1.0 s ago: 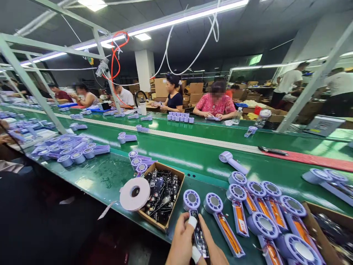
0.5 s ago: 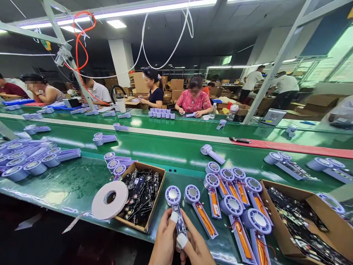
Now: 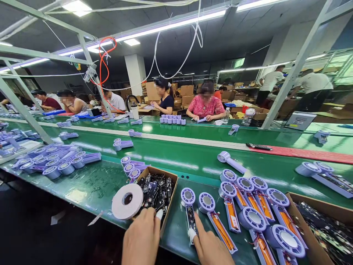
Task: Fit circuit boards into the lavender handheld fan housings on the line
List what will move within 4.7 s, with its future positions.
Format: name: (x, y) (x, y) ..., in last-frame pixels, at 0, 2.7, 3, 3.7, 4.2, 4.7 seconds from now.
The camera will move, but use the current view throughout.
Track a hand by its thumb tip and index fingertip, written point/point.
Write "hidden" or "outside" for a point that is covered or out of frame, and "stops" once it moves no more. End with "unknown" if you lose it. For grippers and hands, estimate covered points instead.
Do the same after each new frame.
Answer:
lavender fan housing: (214, 218) (211, 234) (210, 235) (210, 233) (208, 232) (210, 235)
right hand: (195, 231)/(195, 214) (215, 235)/(210, 237) (216, 238)/(208, 233) (217, 239)/(204, 232) (215, 243)/(206, 239) (214, 239)/(206, 237)

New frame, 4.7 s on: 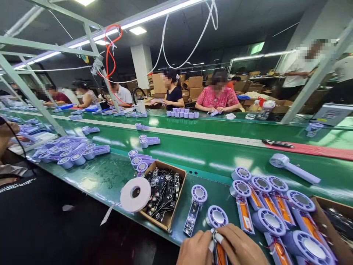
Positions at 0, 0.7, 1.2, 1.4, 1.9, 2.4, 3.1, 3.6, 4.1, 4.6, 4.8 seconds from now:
black circuit board: (212, 240) (205, 231) (204, 232) (204, 233) (209, 230) (205, 235) (205, 237) (204, 236) (203, 236) (201, 238) (201, 238)
left hand: (202, 246)/(212, 242) (205, 236)/(208, 226) (206, 233)/(207, 233) (205, 233)/(206, 230) (209, 234)/(214, 237) (212, 234)/(217, 243) (209, 242)/(212, 230) (207, 237)/(215, 231) (202, 240)/(206, 220) (195, 243)/(210, 230) (190, 248)/(210, 236)
right hand: (224, 237)/(214, 234) (225, 229)/(217, 223) (228, 238)/(222, 242) (224, 226)/(220, 230) (223, 236)/(215, 233) (222, 240)/(210, 233) (225, 236)/(216, 236) (218, 234)/(211, 236) (228, 251)/(211, 238) (223, 228)/(218, 224) (219, 230)/(215, 229)

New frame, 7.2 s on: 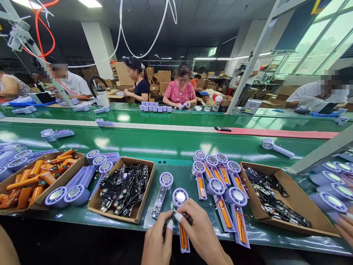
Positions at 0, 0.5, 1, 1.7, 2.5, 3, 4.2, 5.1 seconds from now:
lavender fan housing: (181, 213) (181, 214) (183, 215) (182, 217) (175, 215) (172, 208) (174, 212) (177, 204)
black circuit board: (168, 220) (170, 219) (168, 218) (200, 239) (194, 234) (183, 224) (183, 231) (180, 221)
left hand: (169, 223)/(175, 214) (170, 225)/(177, 215) (171, 220)/(177, 214) (186, 219)/(187, 217) (177, 214)/(175, 209) (173, 212)/(172, 206) (171, 212)/(172, 206) (176, 209)/(176, 203)
right hand: (180, 213)/(177, 219) (182, 214)/(178, 217) (178, 211)/(174, 216) (194, 217)/(190, 219) (187, 223)/(185, 211) (186, 231)/(185, 235) (183, 241)/(180, 219) (185, 234)/(182, 209)

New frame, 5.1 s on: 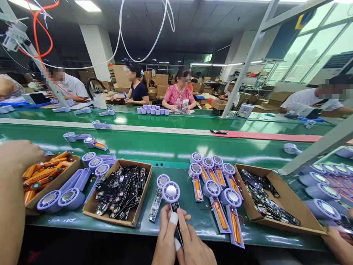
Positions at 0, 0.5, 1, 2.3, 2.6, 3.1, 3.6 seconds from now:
lavender fan housing: (174, 206) (182, 190) (179, 191) stops
black circuit board: (178, 223) (184, 196) (181, 200) (179, 199) (180, 200) stops
left hand: (173, 211)/(174, 205) (154, 214)/(158, 197) (158, 220)/(161, 206) (161, 215)/(162, 201) (161, 216)/(163, 201) stops
right hand: (182, 237)/(179, 211) (189, 210)/(187, 192) (185, 213)/(181, 200) (183, 212)/(179, 196) (184, 215)/(179, 197) stops

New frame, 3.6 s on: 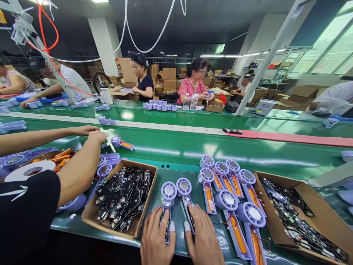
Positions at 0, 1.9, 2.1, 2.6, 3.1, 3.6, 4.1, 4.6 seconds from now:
lavender fan housing: (168, 205) (175, 162) (172, 143) (182, 147) stops
lavender fan housing: (187, 199) (187, 160) (181, 141) (190, 145) stops
black circuit board: (189, 211) hidden hidden (193, 150) stops
lavender fan housing: (121, 143) (121, 143) (121, 143) (121, 143) (118, 138) (162, 151) (189, 190) (188, 189)
lavender fan housing: hidden (107, 140) (107, 140) (107, 140) (111, 143) (156, 152) (176, 195) (176, 195)
left hand: (167, 225)/(169, 210) (190, 237)/(193, 237) (190, 224)/(194, 226) (188, 219)/(185, 204) (185, 212)/(180, 205) (183, 221)/(187, 216) (131, 166)/(127, 158) (137, 188)/(138, 183)
right hand: (192, 227)/(189, 206) (179, 173)/(183, 169) (176, 152)/(180, 147) (156, 153)/(157, 147) (116, 148)/(118, 145) (159, 162)/(162, 159) (180, 213)/(182, 197) (202, 224)/(194, 211)

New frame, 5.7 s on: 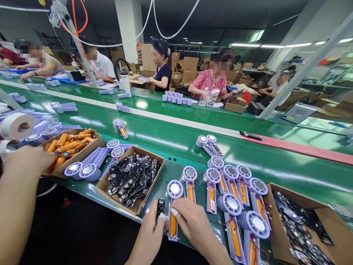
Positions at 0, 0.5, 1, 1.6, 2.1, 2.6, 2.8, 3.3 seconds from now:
black circuit board: (161, 208) (161, 208) (164, 209) (164, 211) (165, 212) (165, 215) (162, 214) (164, 209)
left hand: (161, 214)/(166, 206) (162, 210)/(166, 213) (157, 218)/(165, 211) (160, 215)/(168, 223) (161, 215)/(169, 220) (157, 219)/(168, 218) (157, 221)/(165, 214) (158, 218)/(165, 211)
right hand: (178, 210)/(168, 210) (176, 211)/(168, 208) (175, 212)/(170, 215) (175, 210)/(167, 210) (173, 214)/(165, 214) (175, 220)/(166, 209) (190, 228)/(174, 208) (172, 210)/(167, 212)

